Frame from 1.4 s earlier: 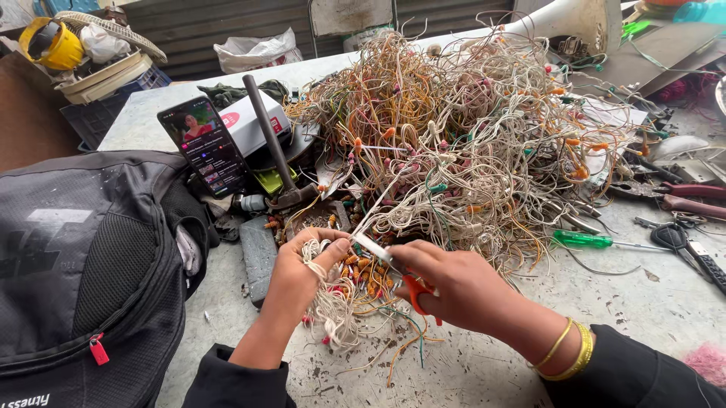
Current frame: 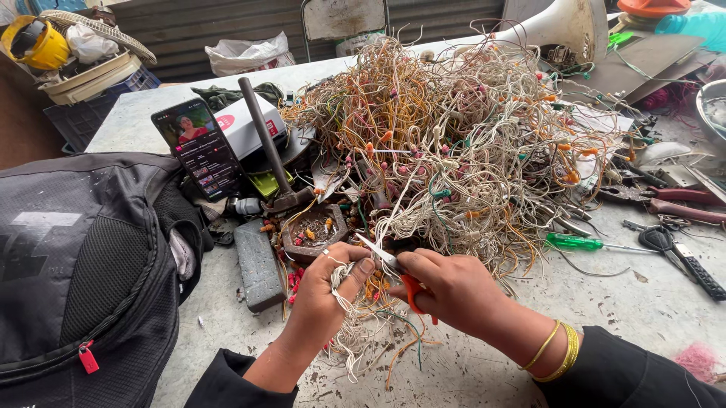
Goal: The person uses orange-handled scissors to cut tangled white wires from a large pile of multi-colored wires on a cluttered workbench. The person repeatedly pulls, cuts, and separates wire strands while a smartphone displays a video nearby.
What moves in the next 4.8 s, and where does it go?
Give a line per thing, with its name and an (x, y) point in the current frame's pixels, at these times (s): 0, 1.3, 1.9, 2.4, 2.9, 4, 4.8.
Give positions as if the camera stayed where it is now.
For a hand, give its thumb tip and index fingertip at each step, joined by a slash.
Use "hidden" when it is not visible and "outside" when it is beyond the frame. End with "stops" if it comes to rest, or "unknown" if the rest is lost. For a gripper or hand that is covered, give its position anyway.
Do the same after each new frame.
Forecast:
orange-handled scissors: (402, 272) (412, 251) (403, 261) (405, 272) (402, 270) (423, 239) (419, 241)
bundle of white wires: (345, 297) (340, 289) (322, 289) (340, 302) (344, 299) (323, 281) (355, 297)
left hand: (371, 265)/(374, 264) (364, 255)/(351, 225) (350, 249)/(358, 242) (371, 279)/(379, 264) (374, 272)/(376, 262) (346, 239)/(314, 248) (374, 271)/(377, 265)
right hand: (395, 297)/(402, 265) (400, 286)/(415, 247) (397, 304)/(408, 260) (393, 310)/(403, 257) (396, 298)/(412, 268) (405, 275)/(427, 235) (402, 278)/(428, 244)

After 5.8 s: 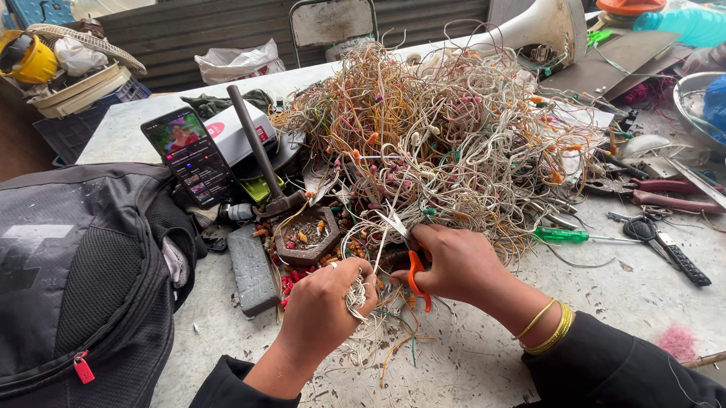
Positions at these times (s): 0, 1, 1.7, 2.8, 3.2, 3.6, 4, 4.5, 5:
orange-handled scissors: (408, 243) (406, 246) (409, 248) (415, 244) (466, 216) (434, 243) (426, 261) (412, 282) (410, 276)
bundle of white wires: (356, 299) (361, 305) (359, 305) (312, 311) (252, 297) (350, 286) (361, 282) (335, 270) (323, 279)
left hand: (374, 283)/(366, 277) (381, 284)/(375, 283) (381, 286)/(373, 281) (329, 254)/(324, 258) (235, 236)/(239, 246) (373, 274)/(371, 235) (365, 258)/(384, 245) (363, 249)/(368, 242) (339, 237)/(346, 232)
right hand: (394, 282)/(425, 253) (388, 284)/(424, 257) (392, 291)/(429, 264) (397, 275)/(399, 216) (445, 243)/(452, 207) (434, 263)/(426, 236) (430, 279)/(416, 258) (428, 304)/(393, 274) (419, 299)/(402, 270)

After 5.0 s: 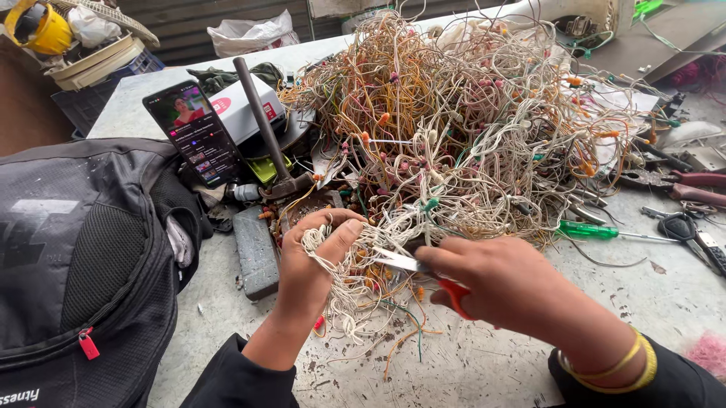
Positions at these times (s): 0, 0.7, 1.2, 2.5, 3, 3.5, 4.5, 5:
orange-handled scissors: (429, 272) (444, 299) (396, 278) (428, 342) (459, 325) stops
bundle of white wires: (336, 270) (332, 284) (384, 306) (336, 252) (150, 274) (310, 281) (227, 336) (215, 325)
tangled white wire strands: hidden hidden hidden hidden (463, 217) (416, 278) (397, 299) (404, 287)
left hand: (354, 227)/(361, 221) (365, 247)/(352, 227) (404, 285)/(415, 249) (320, 199)/(325, 193) (43, 237)/(79, 255) (328, 257)/(328, 248) (252, 308)/(232, 246) (354, 268)/(366, 249)
right hand: (438, 296)/(420, 264) (435, 346)/(429, 279) (405, 319)/(397, 260) (420, 310)/(419, 307) (546, 181)/(536, 175) (429, 286)/(428, 255) (408, 289)/(405, 279) (465, 286)/(464, 271)

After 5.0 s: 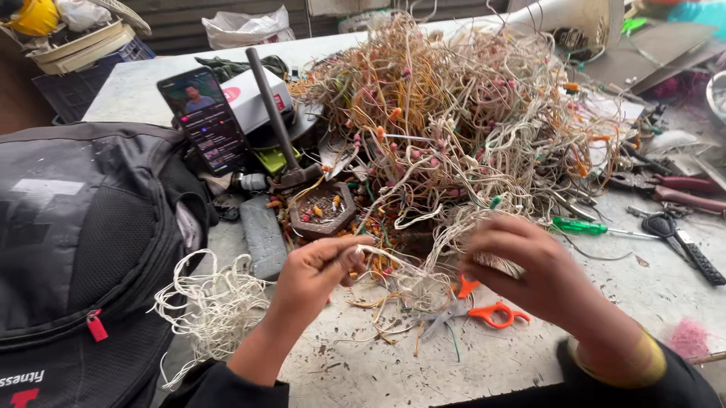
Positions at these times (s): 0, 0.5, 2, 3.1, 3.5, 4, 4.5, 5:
orange-handled scissors: (467, 309) (479, 322) (374, 277) (388, 265) (391, 262) (391, 267) (404, 260) (410, 243)
tangled white wire strands: (406, 274) (395, 280) (365, 275) (363, 266) (363, 265) (363, 259) (368, 258) (381, 280)
left hand: (356, 256)/(368, 239) (352, 251)/(355, 247) (364, 266)/(370, 262) (338, 241)/(343, 229) (347, 245)/(350, 235) (357, 255)/(345, 224) (311, 227)/(322, 214) (365, 275)/(363, 250)
right hand: (465, 274)/(464, 259) (534, 342)/(509, 316) (392, 293)/(372, 277) (403, 302)/(396, 252) (403, 300)/(401, 253) (408, 303)/(402, 261) (401, 296)/(401, 257) (402, 271)/(408, 231)

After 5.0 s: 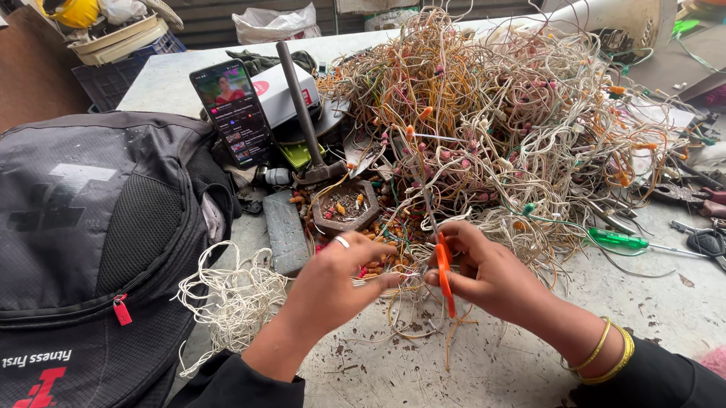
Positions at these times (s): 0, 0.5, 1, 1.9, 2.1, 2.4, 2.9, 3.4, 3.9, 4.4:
orange-handled scissors: (440, 249) (433, 275) (417, 279) (433, 259) (434, 254) (435, 254) (426, 265) (422, 273) (421, 275) (449, 238)
tangled white wire strands: (406, 286) (393, 262) (391, 271) (365, 241) (359, 249) (377, 257) (376, 243) (386, 252) (387, 252) (375, 225)
left hand: (391, 279)/(389, 254) (375, 255)/(381, 246) (375, 258)/(382, 252) (328, 226)/(343, 226) (315, 225)/(324, 229) (377, 264)/(365, 236) (371, 254)/(372, 242) (381, 264)/(382, 255) (385, 265)/(385, 256) (296, 216)/(305, 219)
right hand: (429, 277)/(436, 236) (425, 315)/(432, 256) (430, 318)/(423, 260) (427, 290)/(434, 249) (424, 287)/(436, 251) (425, 285)/(436, 244) (430, 298)/(432, 257) (424, 308)/(430, 259) (424, 306)/(428, 269) (446, 269)/(455, 239)

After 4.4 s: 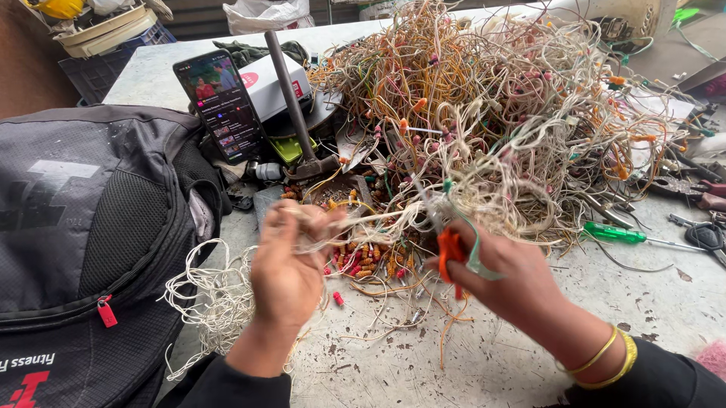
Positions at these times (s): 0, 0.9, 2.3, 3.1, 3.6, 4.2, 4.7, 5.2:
orange-handled scissors: (445, 236) (427, 269) (573, 206) (538, 206) (511, 231) (473, 265) (564, 199) (442, 219)
tangled white wire strands: (369, 222) (372, 262) (403, 249) (422, 235) (427, 254) (432, 251) (424, 241) (424, 243)
left hand: (287, 213)/(296, 216) (318, 223)/(331, 219) (365, 250)/(369, 244) (279, 220)/(282, 210) (338, 255)/(342, 253) (423, 235)/(418, 231) (397, 225)/(387, 218) (419, 231)/(417, 212)
right hand: (441, 267)/(451, 237) (428, 272)/(425, 247) (524, 246)/(530, 202) (523, 210)/(523, 185) (479, 273)/(484, 221) (457, 275)/(465, 250) (546, 226)/(554, 189) (440, 238)/(450, 208)

